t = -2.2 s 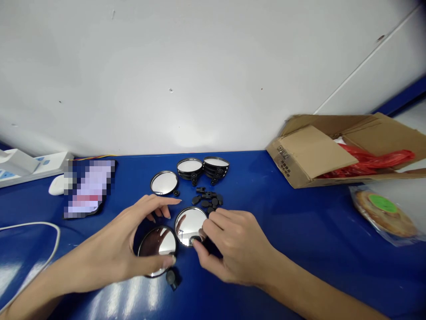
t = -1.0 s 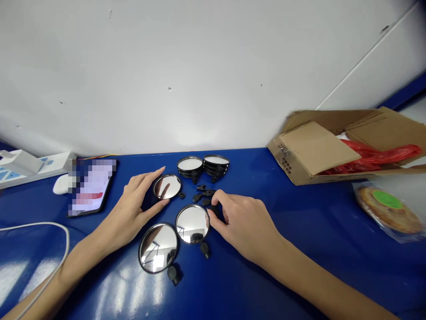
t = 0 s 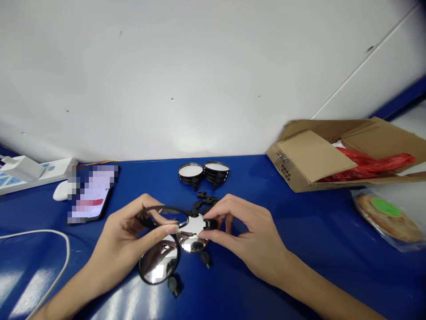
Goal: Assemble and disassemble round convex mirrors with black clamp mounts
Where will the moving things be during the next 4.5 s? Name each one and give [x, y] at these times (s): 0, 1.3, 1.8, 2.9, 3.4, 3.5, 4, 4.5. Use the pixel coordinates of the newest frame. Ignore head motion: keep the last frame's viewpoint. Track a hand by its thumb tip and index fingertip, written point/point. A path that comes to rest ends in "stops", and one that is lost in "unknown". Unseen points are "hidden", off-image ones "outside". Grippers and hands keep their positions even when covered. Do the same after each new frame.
round convex mirror with black rim: [164, 217] [176, 254] [173, 216] [184, 235] [193, 240] [192, 240] [224, 221] [235, 228]
black clamp mount: [210, 224] [207, 239] [202, 228] [197, 269] [205, 279] [206, 279] [234, 254] [245, 258]
left hand: [174, 222]/[168, 219] [172, 251]/[198, 240] [178, 221]/[175, 202] [185, 235]/[189, 213] [187, 240]/[188, 204] [187, 240]/[187, 201] [179, 222]/[179, 205] [175, 216]/[175, 216]
right hand: [198, 231]/[205, 221] [199, 248]/[204, 240] [197, 231]/[199, 225] [195, 287]/[186, 218] [205, 292]/[186, 221] [206, 291]/[186, 221] [234, 274]/[208, 219] [250, 272]/[238, 239]

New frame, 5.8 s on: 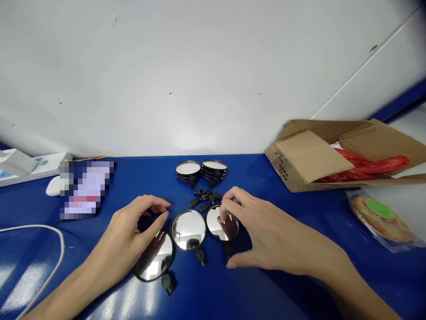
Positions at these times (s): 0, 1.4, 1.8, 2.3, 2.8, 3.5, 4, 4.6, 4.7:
round convex mirror with black rim: [188, 168] [188, 168] [179, 170] [150, 198] [154, 203] [158, 209] [156, 212] [159, 221] [161, 223]
black clamp mount: hidden hidden hidden hidden [221, 193] [218, 192] [196, 211] [195, 218] [195, 218]
left hand: [169, 211]/[169, 208] [170, 215]/[174, 212] [159, 201]/[163, 193] [165, 197]/[164, 201] [170, 201]/[167, 205] [175, 208]/[168, 211] [175, 211]/[168, 213] [167, 222]/[168, 228] [168, 225]/[171, 228]
right hand: [226, 262]/[232, 229] [197, 181]/[189, 181] [191, 188]/[182, 189] [216, 183]/[212, 188] [219, 195]/[216, 195] [220, 195]/[218, 194] [190, 222]/[191, 209] [190, 225]/[189, 215] [189, 226]/[189, 216]

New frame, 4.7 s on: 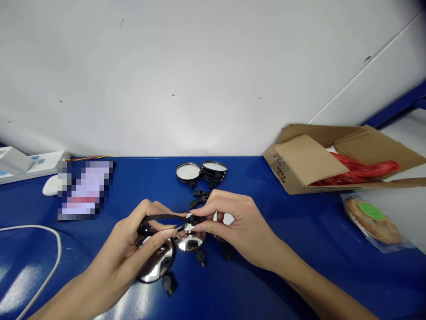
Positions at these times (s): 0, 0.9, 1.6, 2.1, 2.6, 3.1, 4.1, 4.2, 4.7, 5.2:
round convex mirror with black rim: [162, 224] [161, 222] [169, 208] [177, 227] [224, 220] [225, 225] [224, 223] [224, 223] [222, 227] [222, 227]
black clamp mount: [196, 220] [194, 225] [193, 227] [193, 264] [232, 250] stops
left hand: [169, 226]/[172, 229] [178, 221]/[173, 219] [172, 210]/[175, 197] [181, 228]/[187, 201] [167, 208]/[177, 198] [167, 206]/[174, 198] stops
right hand: [191, 227]/[190, 217] [190, 228]/[185, 219] [189, 233]/[191, 216] [188, 286]/[170, 212] [232, 271]/[202, 203] [232, 274]/[213, 223] [233, 267]/[209, 219] [233, 266]/[208, 218] [219, 255]/[210, 216] [217, 192]/[209, 191]

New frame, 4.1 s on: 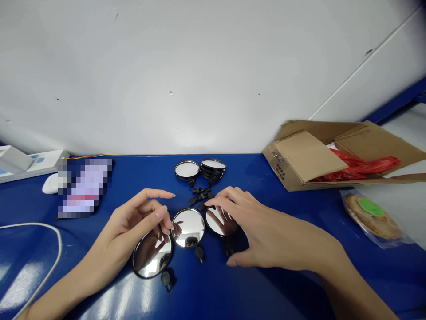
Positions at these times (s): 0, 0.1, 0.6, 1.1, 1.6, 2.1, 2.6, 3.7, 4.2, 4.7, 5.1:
round convex mirror with black rim: [186, 169] [186, 169] [186, 169] [186, 169] [186, 169] [180, 162] [153, 192] [154, 201] [156, 207] [157, 216] [158, 220]
black clamp mount: hidden hidden hidden hidden hidden hidden hidden [220, 192] [196, 207] [194, 216] [193, 219]
left hand: [164, 205]/[172, 198] [165, 205]/[172, 198] [165, 204]/[172, 197] [166, 205]/[173, 198] [165, 204]/[172, 198] [163, 199]/[171, 196] [165, 198]/[167, 195] [171, 201]/[169, 198] [173, 209]/[173, 206] [172, 219]/[162, 225] [175, 221]/[168, 229]
right hand: [231, 263]/[208, 216] [231, 262]/[207, 215] [217, 251]/[209, 213] [215, 189]/[207, 188] [190, 181]/[197, 185] [187, 174]/[193, 182] [196, 195]/[195, 197] [217, 191]/[219, 194] [199, 210]/[197, 207] [191, 222]/[191, 214] [192, 224]/[190, 219]

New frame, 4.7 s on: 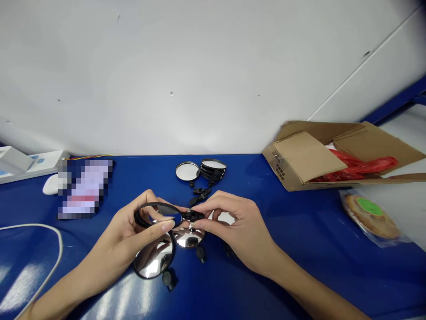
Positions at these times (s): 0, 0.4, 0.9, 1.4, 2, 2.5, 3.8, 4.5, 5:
round convex mirror with black rim: [158, 216] [160, 221] [164, 220] [163, 215] [173, 207] [181, 222] [188, 227] stops
black clamp mount: [196, 216] [195, 219] [195, 221] [191, 223] [192, 229] [191, 253] [196, 256] stops
left hand: [174, 219]/[163, 225] [176, 221]/[169, 229] [183, 222]/[173, 228] [181, 214]/[177, 211] [172, 208]/[173, 184] [179, 220]/[179, 187] [169, 207]/[168, 193] stops
right hand: [192, 222]/[192, 214] [194, 224]/[191, 219] [191, 225]/[187, 226] [189, 227]/[185, 221] [189, 235]/[191, 226] [186, 276]/[180, 202] [191, 279]/[178, 222] [208, 194]/[201, 192] [187, 186]/[197, 189]

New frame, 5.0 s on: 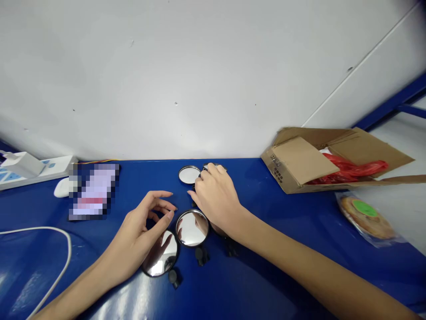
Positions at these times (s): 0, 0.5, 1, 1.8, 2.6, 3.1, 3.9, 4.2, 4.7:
round convex mirror with black rim: [190, 175] [188, 173] [162, 185] [159, 202] [159, 205] [159, 208] [166, 209] [166, 209] [159, 202]
black clamp mount: hidden hidden hidden hidden [189, 196] [189, 200] [190, 205] [189, 205] [182, 215]
left hand: [173, 207]/[172, 197] [171, 204]/[169, 196] [162, 192]/[168, 189] [174, 200]/[169, 195] [174, 208]/[168, 200] [171, 212]/[165, 209] [179, 209]/[169, 215] [179, 209]/[168, 214] [173, 202]/[167, 190]
right hand: [190, 189]/[199, 192] [195, 180]/[197, 189] [178, 190]/[183, 195] [197, 191]/[198, 192] [188, 198]/[191, 192] [185, 206]/[189, 199] [188, 212]/[189, 201] [187, 211]/[187, 201] [178, 223]/[180, 215]

